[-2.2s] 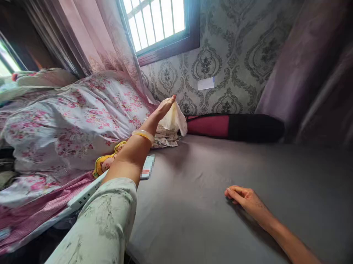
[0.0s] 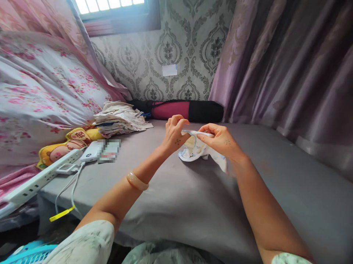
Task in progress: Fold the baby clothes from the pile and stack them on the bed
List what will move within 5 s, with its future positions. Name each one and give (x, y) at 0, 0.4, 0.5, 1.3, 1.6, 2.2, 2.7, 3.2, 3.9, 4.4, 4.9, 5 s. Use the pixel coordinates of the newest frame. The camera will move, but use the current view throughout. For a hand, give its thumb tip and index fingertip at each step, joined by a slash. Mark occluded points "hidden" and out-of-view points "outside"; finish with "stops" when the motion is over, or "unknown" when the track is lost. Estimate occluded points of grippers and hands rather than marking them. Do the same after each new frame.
white baby shirt with blue trim: (199, 148) (195, 153) (195, 152) (212, 145) (214, 145) (212, 141) (191, 122) (188, 133) (192, 133) (193, 119) (195, 126) (195, 122)
left hand: (190, 132)/(189, 126) (190, 138)/(192, 137) (191, 137)/(192, 139) (193, 145)/(189, 140) (193, 141)/(190, 139) (192, 127)/(190, 127) (175, 99)/(174, 100) (172, 108)/(170, 111) (177, 104)/(175, 106) (180, 104)/(179, 105) stops
right hand: (196, 134)/(199, 135) (193, 141)/(193, 139) (196, 137)/(196, 140) (219, 125)/(219, 128) (222, 125)/(222, 128) (224, 123)/(224, 126) (213, 103)/(212, 108) (206, 112)/(210, 116) (222, 107)/(223, 113) (220, 104)/(219, 111) (217, 102)/(216, 108) (217, 100)/(216, 106)

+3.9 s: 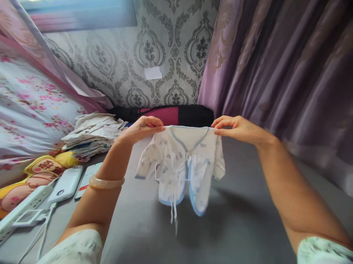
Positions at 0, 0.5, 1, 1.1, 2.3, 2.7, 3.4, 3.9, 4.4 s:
white baby shirt with blue trim: (186, 164) (185, 145) (187, 151) (187, 145) (191, 186) (189, 188) (186, 169) (186, 167) (185, 164)
left hand: (164, 129)/(162, 129) (168, 128)/(167, 127) (169, 125)/(168, 125) (168, 122)/(168, 123) (162, 135)/(160, 138) (171, 156)/(170, 158) (171, 145)/(170, 147) (174, 143)/(171, 145) (163, 144)/(159, 148)
right hand: (217, 134)/(218, 136) (214, 129)/(213, 132) (211, 125)/(209, 127) (210, 122)/(208, 124) (216, 137)/(216, 139) (201, 157)/(203, 159) (197, 146)/(198, 147) (194, 144)/(196, 144) (209, 140)/(208, 149)

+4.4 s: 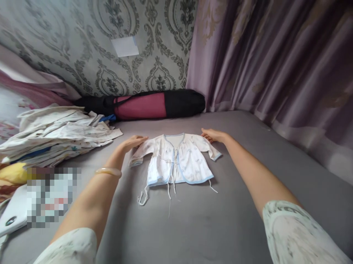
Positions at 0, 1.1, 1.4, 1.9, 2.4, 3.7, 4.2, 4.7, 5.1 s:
left hand: (149, 138)/(146, 143) (136, 150)/(128, 151) (132, 143)/(126, 145) (130, 144)/(128, 145) (153, 144)/(156, 142) (168, 173)/(165, 174) (165, 162)/(164, 164) (177, 168)/(179, 170) (181, 186)/(183, 182)
right hand: (201, 129)/(200, 138) (216, 141)/(219, 142) (219, 137)/(219, 136) (222, 137)/(223, 137) (191, 141)/(189, 136) (180, 171)/(179, 168) (183, 172)/(180, 168) (183, 160)/(180, 155) (177, 167)/(174, 162)

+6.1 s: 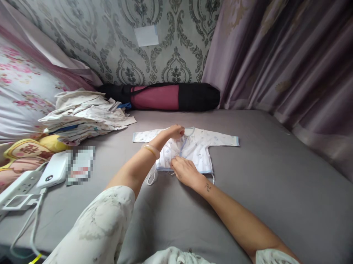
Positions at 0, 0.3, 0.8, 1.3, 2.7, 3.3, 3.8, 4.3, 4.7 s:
left hand: (180, 135)/(182, 136) (180, 136)/(185, 133) (188, 137)/(181, 142) (182, 140)/(181, 140) (175, 158)/(176, 147) (158, 166)/(153, 170) (156, 165)/(160, 159) (165, 166)/(167, 163) (178, 173)/(178, 169)
right hand: (175, 166)/(172, 167) (177, 170)/(172, 167) (178, 165)/(177, 160) (187, 166)/(181, 164) (206, 154)/(204, 146) (209, 165)/(212, 170) (209, 166)/(207, 157) (205, 162)/(203, 161) (182, 174)/(180, 159)

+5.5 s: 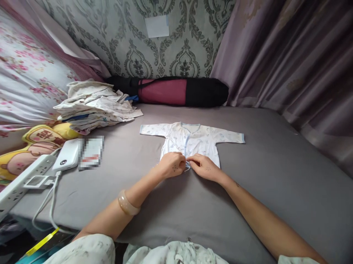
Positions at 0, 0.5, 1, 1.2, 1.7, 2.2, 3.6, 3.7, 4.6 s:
left hand: (182, 162)/(184, 165) (189, 155)/(189, 156) (188, 157)/(192, 153) (189, 158)/(191, 153) (189, 158)/(191, 154) (188, 158)/(190, 154) (190, 158)/(191, 155) (189, 158)/(191, 155) (193, 160)/(192, 150)
right hand: (192, 162)/(187, 162) (189, 127)/(189, 132) unknown

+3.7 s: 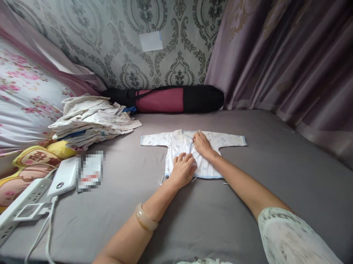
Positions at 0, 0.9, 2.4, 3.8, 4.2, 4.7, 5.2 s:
left hand: (195, 167)/(196, 163) (199, 169)/(196, 158) (168, 138)/(167, 133) (173, 133)/(174, 130) (185, 141)/(182, 134) (205, 139)/(207, 135) (219, 145)/(213, 135)
right hand: (195, 139)/(193, 138) (194, 139)/(198, 133) (203, 141)/(207, 134) (213, 134)/(212, 127) (202, 138)/(205, 132) (241, 135)/(238, 134) (242, 133)/(242, 133)

